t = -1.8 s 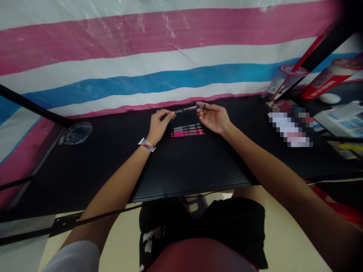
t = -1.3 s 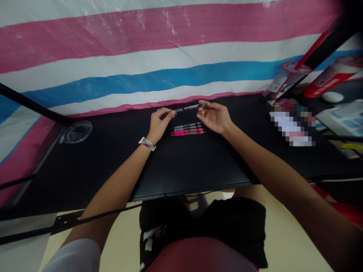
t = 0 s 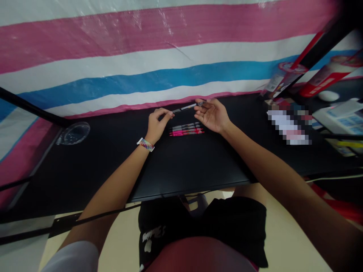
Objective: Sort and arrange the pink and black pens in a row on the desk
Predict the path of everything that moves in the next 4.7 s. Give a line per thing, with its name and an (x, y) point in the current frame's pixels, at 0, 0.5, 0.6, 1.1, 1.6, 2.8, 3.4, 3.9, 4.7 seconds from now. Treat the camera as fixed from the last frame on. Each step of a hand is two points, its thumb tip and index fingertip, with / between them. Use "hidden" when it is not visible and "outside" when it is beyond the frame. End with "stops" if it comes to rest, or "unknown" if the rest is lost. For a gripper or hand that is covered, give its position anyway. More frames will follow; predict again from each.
black pen: (187, 107) (187, 118) (187, 119) (187, 122) (187, 123) hidden (185, 123) stops
pink pen: (187, 134) (187, 134) (187, 134) (187, 134) (187, 134) (186, 123) (184, 112) stops
left hand: (173, 111)/(173, 117) (177, 119)/(178, 119) (177, 120)/(178, 121) (177, 123)/(178, 125) (177, 121)/(179, 123) (185, 122)/(184, 123) (175, 112)/(175, 117) (175, 111)/(174, 116) (171, 109)/(170, 118)
right hand: (202, 99)/(197, 103) (194, 119)/(195, 118) (196, 120)/(195, 119) (197, 120)/(195, 121) (193, 122)/(193, 124) (188, 126)/(189, 126) (192, 113)/(192, 110) (193, 111)/(193, 107) (194, 109)/(194, 106)

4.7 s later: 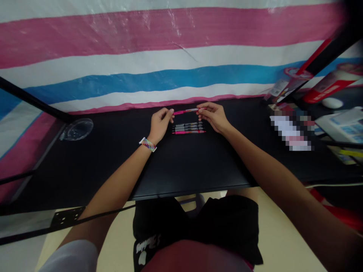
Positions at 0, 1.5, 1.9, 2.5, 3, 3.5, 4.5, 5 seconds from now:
left hand: (175, 109)/(173, 118) (180, 116)/(176, 106) (178, 115)/(178, 115) stops
right hand: (197, 111)/(198, 108) (197, 113)/(196, 110) (197, 113)/(196, 110) (204, 105)/(193, 107) stops

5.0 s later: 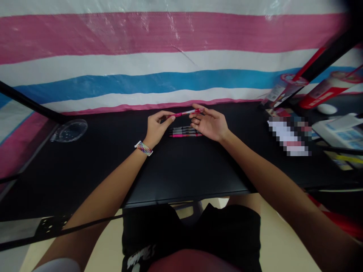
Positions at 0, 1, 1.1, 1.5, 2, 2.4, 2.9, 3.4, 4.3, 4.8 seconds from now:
pink pen: (188, 113) (186, 124) stops
pink pen: (185, 135) (185, 135) (185, 135) (185, 135) (185, 135) (183, 140) (185, 127) (188, 119) (187, 116) (185, 117)
left hand: (177, 116)/(175, 116) (176, 124)/(176, 125) (176, 125)/(176, 126) (172, 119)/(175, 117) (173, 119)/(177, 120) (168, 117)/(172, 118) (184, 127)/(184, 128) (178, 117)/(179, 119) (178, 117)/(178, 119) (175, 114)/(174, 123)
right hand: (203, 107)/(192, 107) (197, 123)/(192, 125) (197, 124)/(193, 126) (202, 116)/(196, 113) (196, 121)/(190, 118) (182, 139)/(182, 142) (185, 130)/(182, 129) (194, 117)/(195, 119) (190, 115)/(192, 113) (192, 118)/(190, 117)

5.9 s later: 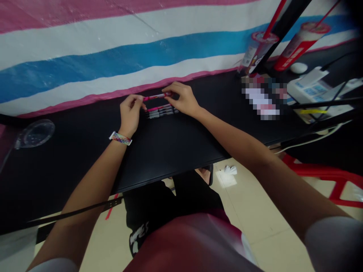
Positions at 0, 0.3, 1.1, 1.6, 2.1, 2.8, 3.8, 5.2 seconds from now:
left hand: (142, 94)/(144, 101) (139, 92)/(142, 105) (133, 88)/(131, 113) (140, 96)/(137, 97) (131, 90)/(137, 105) (140, 95)/(140, 100) (151, 101)/(136, 85) (144, 95)/(145, 102)
right hand: (165, 97)/(162, 94) (162, 96)/(162, 93) (163, 91)/(163, 91) (167, 93)/(165, 91) (169, 92)/(168, 88) (172, 92)/(172, 88) (170, 93)/(169, 89) (171, 78)/(166, 87)

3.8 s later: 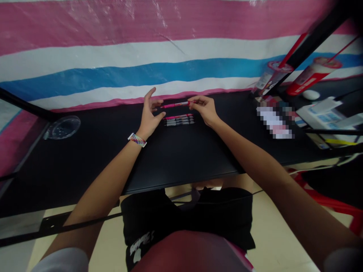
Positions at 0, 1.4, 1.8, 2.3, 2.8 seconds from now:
left hand: (171, 111)/(160, 95) (167, 105)/(165, 111) (168, 106)/(167, 111) (169, 106)/(167, 110) (167, 106)/(164, 106)
right hand: (188, 105)/(188, 101) (193, 93)/(187, 100) (193, 91)/(185, 98) (193, 92)/(185, 99) (191, 96)/(190, 99)

